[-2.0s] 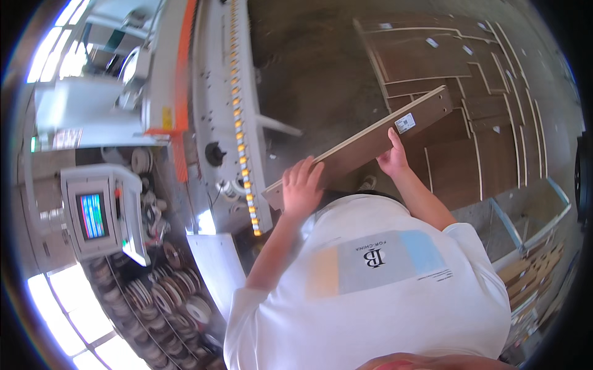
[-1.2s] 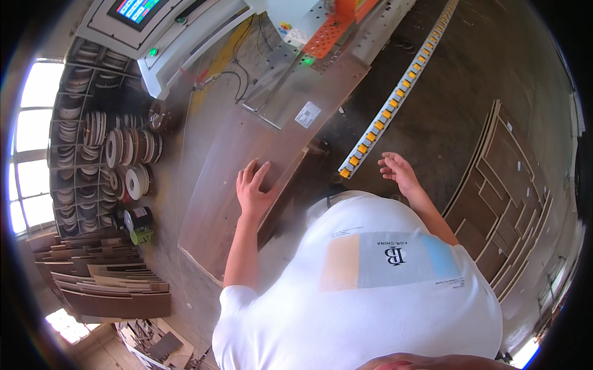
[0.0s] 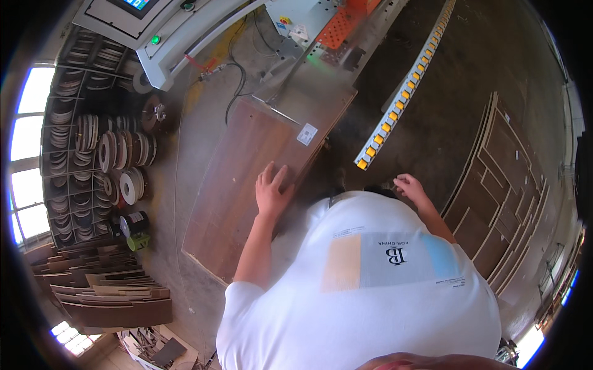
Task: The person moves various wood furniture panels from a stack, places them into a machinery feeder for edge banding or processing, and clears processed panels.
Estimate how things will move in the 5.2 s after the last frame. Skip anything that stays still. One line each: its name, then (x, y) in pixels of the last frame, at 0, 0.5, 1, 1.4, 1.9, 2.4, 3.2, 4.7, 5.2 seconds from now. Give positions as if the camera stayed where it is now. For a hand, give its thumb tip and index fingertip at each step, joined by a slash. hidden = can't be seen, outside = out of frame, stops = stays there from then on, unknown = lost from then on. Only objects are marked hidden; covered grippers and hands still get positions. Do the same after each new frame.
narrow brown wood strip: (280, 171) (286, 117) (299, 79) (316, 58) (309, 66) hidden hidden hidden hidden
narrow brown wood strip: (296, 168) (296, 168) (296, 168) (296, 168) (296, 168) (306, 164) (300, 130) (342, 76) (341, 68)
left hand: (290, 186)/(287, 168) (293, 132)/(289, 118) (300, 97)/(302, 89) (321, 68)/(321, 61) (295, 106)/(298, 96) (299, 176)/(293, 160) (280, 155)/(280, 143) (296, 101)/(295, 91) (298, 94)/(297, 85)
right hand: (395, 182)/(396, 181) (403, 198)/(404, 197) (406, 206)/(407, 205) (408, 209)/(408, 209) (406, 211)/(406, 210) (399, 193)/(399, 194) (402, 202)/(402, 202) (401, 213)/(401, 213) (402, 203)/(401, 204)

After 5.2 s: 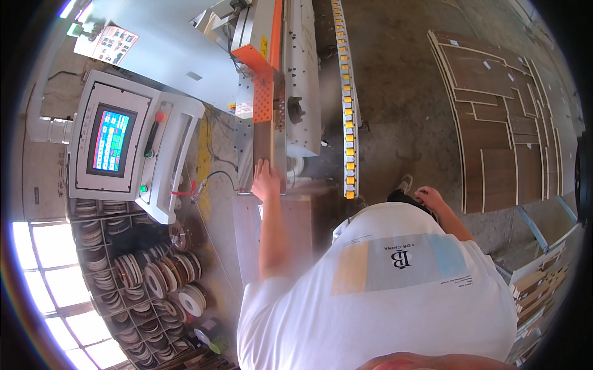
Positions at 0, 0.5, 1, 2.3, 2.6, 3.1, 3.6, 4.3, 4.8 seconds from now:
narrow brown wood strip: (263, 148) (266, 118) (266, 110) hidden hidden hidden hidden hidden hidden
brown strip with end label: hidden hidden (480, 49) (480, 49) (480, 49) (479, 49) (477, 54) (473, 72) (485, 81)
long brown wood strip: hidden hidden hidden hidden hidden (498, 53) (487, 56) (462, 73) (462, 74)
left hand: (271, 169)/(266, 161) (272, 137)/(266, 134) (268, 159)/(265, 148) (424, 108)/(423, 107) (436, 77)/(434, 76) (444, 53)/(442, 39) (433, 74)/(430, 56) (441, 93)/(430, 87) (441, 91)/(431, 84)
right hand: (417, 194)/(417, 195) (422, 198)/(423, 197) (430, 220)/(430, 220) (439, 225)/(437, 227) (441, 222)/(438, 225) (447, 216)/(442, 221) (437, 214)/(432, 218) (443, 111)/(439, 119) (458, 115)/(457, 124)

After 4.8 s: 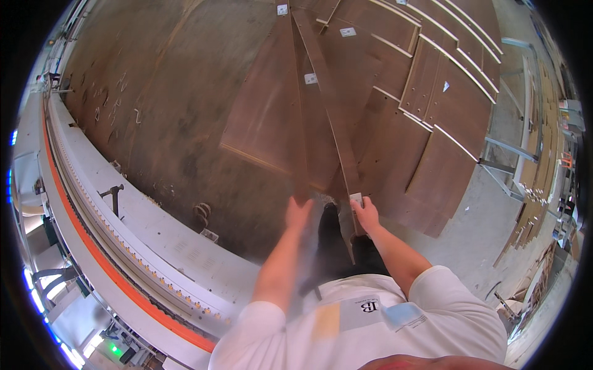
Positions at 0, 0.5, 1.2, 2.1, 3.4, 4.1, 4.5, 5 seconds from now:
brown strip with end label: (331, 106) (382, 111) (406, 102) (404, 102) (420, 153) (441, 178) (469, 215) (497, 256)
long brown wood strip: (293, 92) (282, 71) (265, 83) (265, 83) (265, 83) (275, 90) (264, 88) (343, 29)
brown strip with middle label: (330, 7) (330, 7) outside (347, 42) (422, 134) (440, 168) (468, 206) (499, 251)
left hand: (312, 201)/(295, 195) (304, 187)/(286, 175) (321, 36)/(312, 26) (335, 126)/(317, 108) (389, 234)/(381, 213) (316, 196)/(294, 187) (327, 216)/(307, 205) (409, 244)/(398, 232)
right hand: (352, 202)/(359, 202) (392, 221)/(402, 217) (402, 226)/(412, 222) (397, 222)/(404, 216) (413, 211)/(408, 208) (423, 260)/(430, 250) (430, 286)/(438, 274) (447, 302)/(454, 294)

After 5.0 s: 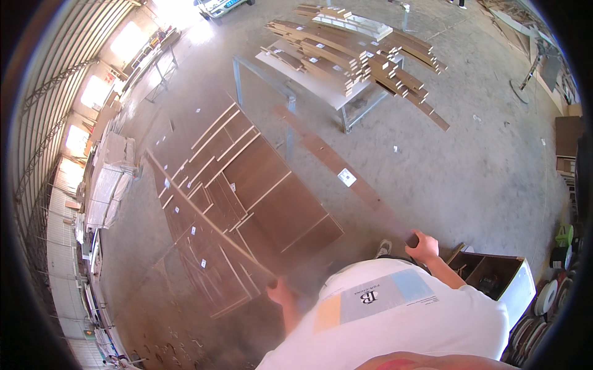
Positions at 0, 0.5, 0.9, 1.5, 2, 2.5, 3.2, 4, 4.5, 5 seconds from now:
brown strip with end label: (350, 181) (392, 131) (396, 77) (370, 39) (353, 43) (350, 51) (352, 53) (347, 32) hidden hidden
long brown wood strip: (202, 222) (254, 147) (271, 114) (244, 103) (243, 109) (242, 102) (242, 96) (270, 84) (342, 43) (353, 70)
brown strip with middle label: (347, 177) (389, 126) (393, 72) (368, 36) (353, 41) (348, 48) (348, 49) (344, 30) (344, 30) hidden
left hand: (282, 278)/(274, 279) (315, 198)/(307, 198) (318, 138)/(310, 138) (313, 105)/(305, 105) (323, 85)/(315, 85) (329, 82)/(318, 83) (326, 77)/(318, 79) (333, 63)/(326, 64) (364, 51)/(352, 45) (350, 82)/(340, 81)
right hand: (407, 248)/(413, 231) (437, 206)/(444, 193) (438, 146)/(445, 137) (412, 70)/(413, 66) (387, 63)/(389, 62) (384, 74)/(387, 72) (392, 81)/(397, 82) (372, 45)/(375, 48) (367, 36)/(374, 31) (391, 63)/(395, 59)

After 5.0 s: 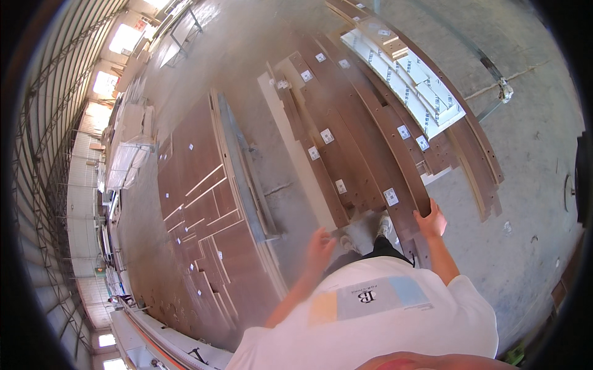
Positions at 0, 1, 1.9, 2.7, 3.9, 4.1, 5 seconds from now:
large brown wood panel: (193, 155) (193, 155) (193, 155) (193, 155) (196, 167) (199, 169) (201, 208)
left hand: (335, 241)/(326, 228) (334, 253)/(323, 243) (330, 328)/(329, 326) (312, 322)/(310, 319) (266, 276)/(269, 277) (268, 266)/(270, 265) (230, 264)/(236, 261)
right hand: (417, 212)/(431, 197) (407, 204)/(418, 189) (336, 252)/(338, 246) (263, 261)/(263, 257) (238, 166)/(245, 167) (245, 164)/(252, 173) (231, 181)/(237, 179)

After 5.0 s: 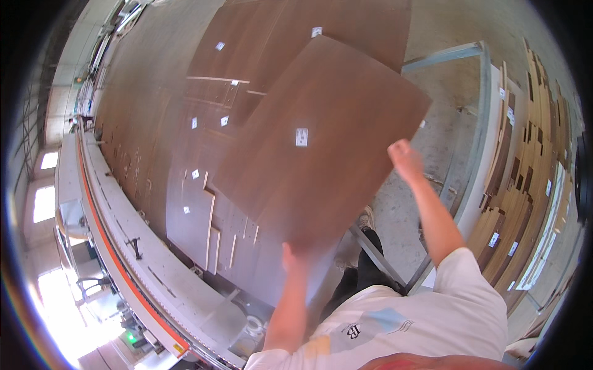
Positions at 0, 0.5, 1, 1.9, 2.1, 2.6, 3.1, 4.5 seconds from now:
large brown wood panel: (315, 148) (293, 223) (289, 311) (250, 339) (242, 339) (234, 345) (229, 349) (192, 320)
left hand: (286, 241)/(293, 236) (271, 308)/(279, 302) (302, 359)/(307, 353) outside/(283, 369) outside (251, 369)/(245, 368) (242, 368)/(237, 367) (238, 350)/(235, 345)
right hand: (392, 148)/(396, 149) (401, 137)/(410, 145) (357, 214)/(373, 207) (253, 294)/(270, 285) (242, 296)/(257, 288) (260, 327)/(268, 321) (258, 346)/(264, 339) (307, 353)/(316, 344)

